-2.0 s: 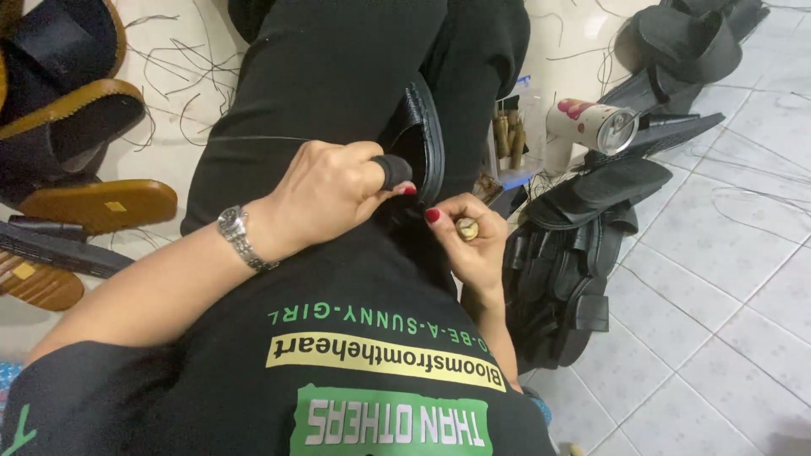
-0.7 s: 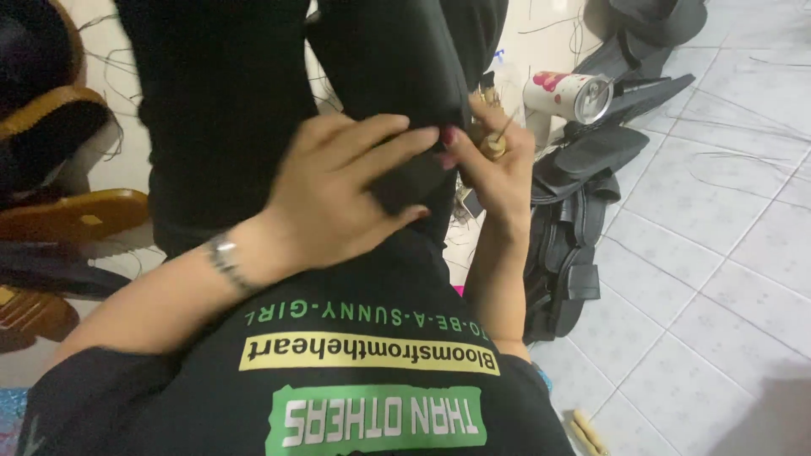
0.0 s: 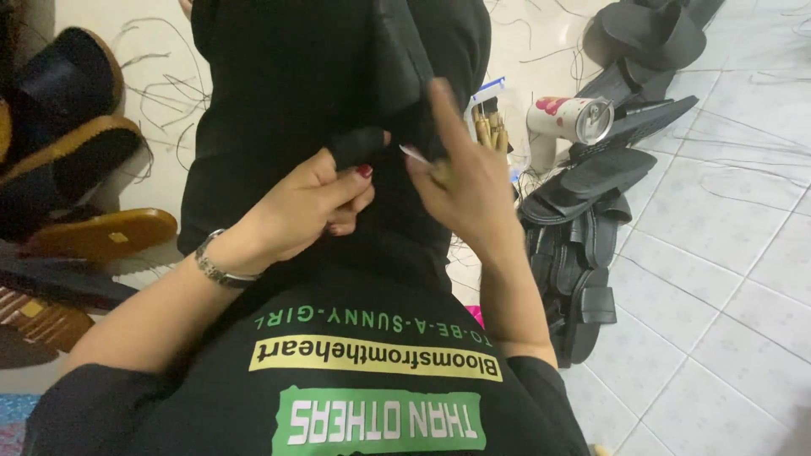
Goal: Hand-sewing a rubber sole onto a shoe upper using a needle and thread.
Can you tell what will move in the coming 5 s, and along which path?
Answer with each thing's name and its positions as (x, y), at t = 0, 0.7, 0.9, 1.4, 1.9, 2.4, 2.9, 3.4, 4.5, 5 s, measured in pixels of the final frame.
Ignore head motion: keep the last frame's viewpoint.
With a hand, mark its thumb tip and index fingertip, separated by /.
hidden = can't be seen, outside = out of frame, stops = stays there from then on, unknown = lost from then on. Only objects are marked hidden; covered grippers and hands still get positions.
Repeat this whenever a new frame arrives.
black slide sandal: (400, 63) (403, 70) (405, 67) (395, 59) (377, 60) (374, 66) stops
wooden-handled sewing awl: (437, 170) (449, 188) (444, 183) (444, 176) (432, 194) (412, 189) (418, 192) (415, 197) (462, 243) (476, 220)
black sewing thread: hidden hidden (397, 157) hidden hidden hidden (358, 162) (384, 181) (406, 210) (416, 206)
left hand: (360, 179)/(385, 147) (388, 194)/(393, 77) (408, 181)/(418, 102) (402, 179)/(400, 122) (394, 188)/(396, 130) (373, 191)/(362, 130) (354, 195)/(331, 193) (371, 193)/(372, 178) (386, 191)/(388, 161) (385, 186)/(381, 183)
right hand: (417, 164)/(453, 84) (458, 204)/(440, 168) (454, 197)/(434, 163) (449, 199)/(429, 162) (442, 203)/(430, 175) (417, 202)/(411, 173) (411, 201)/(417, 173) (416, 206)/(412, 182) (418, 247)/(426, 239) (443, 223)/(438, 219)

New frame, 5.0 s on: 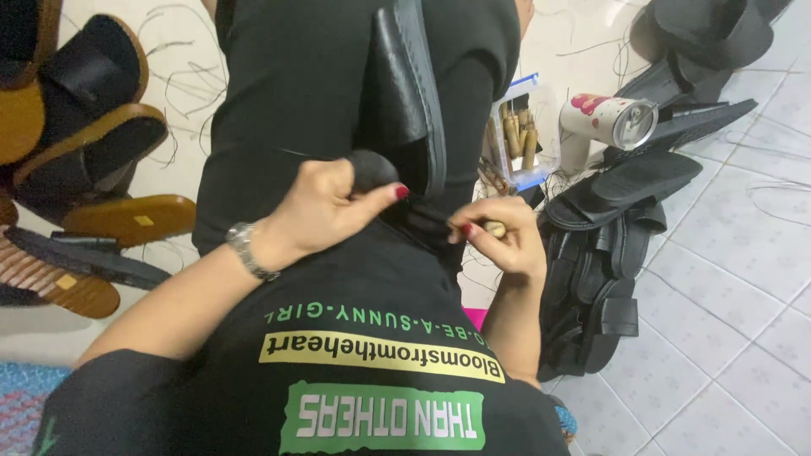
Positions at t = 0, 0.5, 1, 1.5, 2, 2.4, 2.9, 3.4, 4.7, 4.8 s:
black slide sandal: (409, 79) (409, 79) (409, 79) (409, 79) (409, 79) (409, 79) (409, 79) (383, 81) (381, 87) (379, 87)
wooden-handled sewing awl: (493, 229) (665, 269) (445, 230) (449, 213) (449, 202) (445, 229) (454, 211) (459, 211) (414, 212) (410, 208)
black sewing thread: (431, 215) (321, 137) (401, 211) (395, 180) (361, 148) (401, 199) (334, 151) (256, 121) (256, 121) (272, 131)
left hand: (398, 196)/(395, 192) (225, 89)/(202, 97) (384, 198)/(358, 222) (379, 136)/(365, 158) (313, 156)/(304, 145) (390, 189)/(351, 200) (161, 49)/(122, 90) (396, 195)/(398, 123) (386, 200)/(353, 177) (385, 198)/(359, 163)
right hand: (459, 231)/(453, 227) (680, 240)/(697, 255) (406, 215)/(408, 218) (410, 186)/(421, 183) (411, 189)/(424, 162) (416, 207)/(412, 213) (459, 232)/(439, 195) (460, 225)/(426, 183) (423, 219)/(411, 198) (418, 215)/(406, 194)

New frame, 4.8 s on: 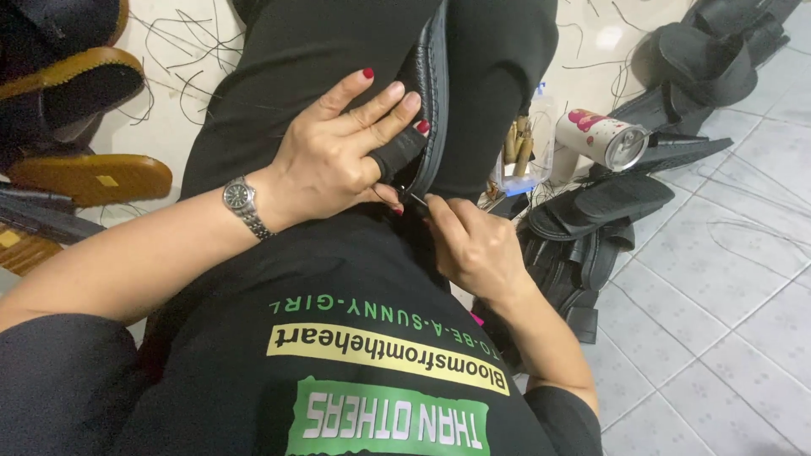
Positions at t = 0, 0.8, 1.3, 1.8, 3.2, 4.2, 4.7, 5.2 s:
black slide sandal: (431, 79) (447, 97) stops
wooden-handled sewing awl: (431, 208) (443, 201) (493, 260) (488, 242) (564, 277) (475, 206) (468, 207) (475, 275)
black sewing thread: (300, 103) (422, 206) (439, 230) (440, 225) hidden (420, 191) (432, 165) hidden
left hand: (408, 194)/(385, 153) (408, 206)/(384, 209) (407, 200)/(417, 168) (412, 201)/(416, 171) (356, 169)/(330, 186) (403, 195)/(363, 190) (414, 142)/(424, 158) (325, 174)/(349, 172)
right hand: (436, 215)/(431, 193) (455, 217)/(444, 194) (449, 250)/(457, 245) (450, 250)/(454, 247) (587, 241)/(600, 254) (437, 192)/(440, 182) (440, 188)/(438, 192) (448, 269)/(436, 232)

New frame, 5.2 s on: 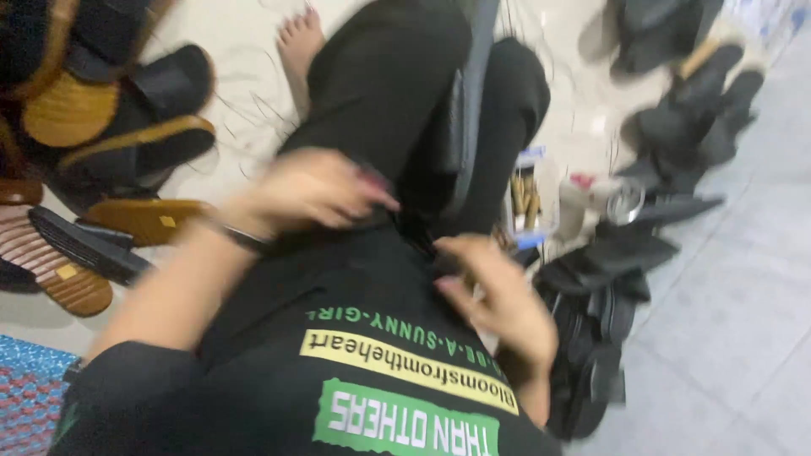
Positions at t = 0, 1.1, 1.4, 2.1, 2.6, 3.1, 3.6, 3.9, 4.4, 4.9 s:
wooden-handled sewing awl: (474, 289) (457, 220) (454, 221) (450, 224) (447, 230) (487, 275) (478, 271) (496, 264) (510, 250) (453, 271)
black sewing thread: hidden hidden (407, 212) (418, 203) (427, 223) (440, 240) (435, 233) (449, 238) (453, 226) (405, 190)
left hand: (346, 200)/(366, 200) (424, 206)/(426, 157) (437, 213)/(404, 185) (403, 229)/(390, 218) (410, 231)/(415, 220) (416, 218)/(424, 196) (423, 220)/(421, 186) (429, 226)/(427, 203) (425, 210)/(414, 221) (412, 199)/(383, 205)
right hand: (449, 284)/(439, 249) (464, 238)/(450, 204) (460, 237)/(445, 209) (448, 231)/(451, 217) (466, 256)/(447, 229) (446, 273)/(450, 266) (445, 264)/(447, 265) (464, 265)/(465, 270) (474, 236)/(477, 224) (457, 243)/(442, 232)

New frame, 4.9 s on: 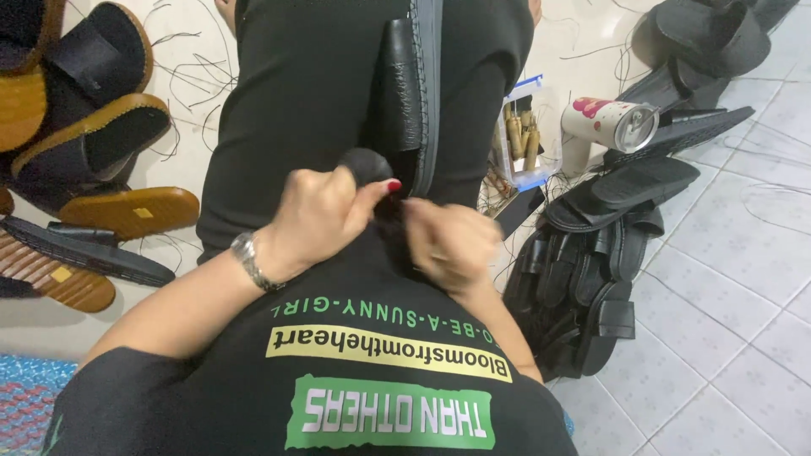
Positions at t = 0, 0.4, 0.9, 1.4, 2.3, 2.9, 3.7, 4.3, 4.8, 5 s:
black slide sandal: (413, 73) (413, 73) (413, 73) (413, 73) (412, 69) (395, 71) (411, 71) stops
wooden-handled sewing awl: (444, 253) (508, 238) (456, 219) (452, 285) (434, 197) (435, 209) (432, 202) (431, 202) (433, 213) (482, 243)
black sewing thread: (376, 171) (313, 140) (415, 187) (377, 179) hidden hidden (379, 185) (405, 196) (410, 207) (438, 217)
left hand: (386, 180)/(355, 190) (348, 170)/(348, 160) (394, 152)/(380, 172) (299, 163)/(320, 174) (404, 192)/(392, 142) (405, 203)/(378, 170) (352, 197)/(327, 187) (390, 215)/(394, 202) (392, 209)/(391, 195) (392, 210)/(396, 192)
right hand: (444, 222)/(428, 210) (508, 218)/(505, 177) (420, 197)/(420, 209) (438, 277)/(413, 261) (449, 221)/(425, 182) (442, 221)/(429, 201) (437, 215)/(435, 184) (434, 214)/(433, 197) (455, 234)/(431, 207) (496, 277)/(465, 226)

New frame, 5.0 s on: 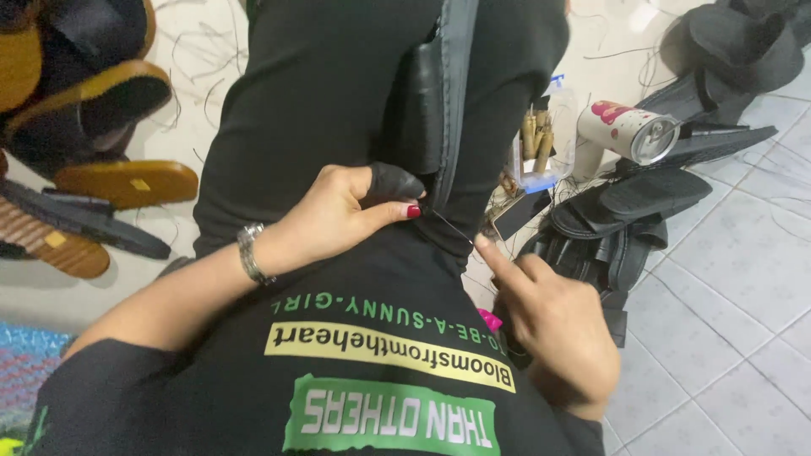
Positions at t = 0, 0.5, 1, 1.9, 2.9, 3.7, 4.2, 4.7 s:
black slide sandal: (441, 86) (441, 86) (441, 86) (441, 86) (441, 86) (441, 86) (441, 86) (447, 43)
wooden-handled sewing awl: (494, 256) (483, 251) (489, 245) (465, 227) (465, 201) (571, 231) (505, 186) (470, 175)
black sewing thread: (451, 225) (433, 223) (433, 220) hidden (407, 196) (390, 164) (326, 125) (370, 162)
left hand: (405, 214)/(411, 197) (413, 211)/(414, 186) (414, 213)/(413, 201) (417, 208)/(388, 203) (395, 176)/(383, 186) (337, 138)/(302, 169) (399, 187)/(386, 189) (393, 195)/(355, 213)
right hand: (505, 292)/(479, 237) (437, 246)/(445, 239) (449, 248)/(450, 250) (441, 230)/(433, 228) (421, 217)/(415, 198) (564, 193)/(564, 199) (473, 166)/(495, 127) (426, 171)/(467, 105)

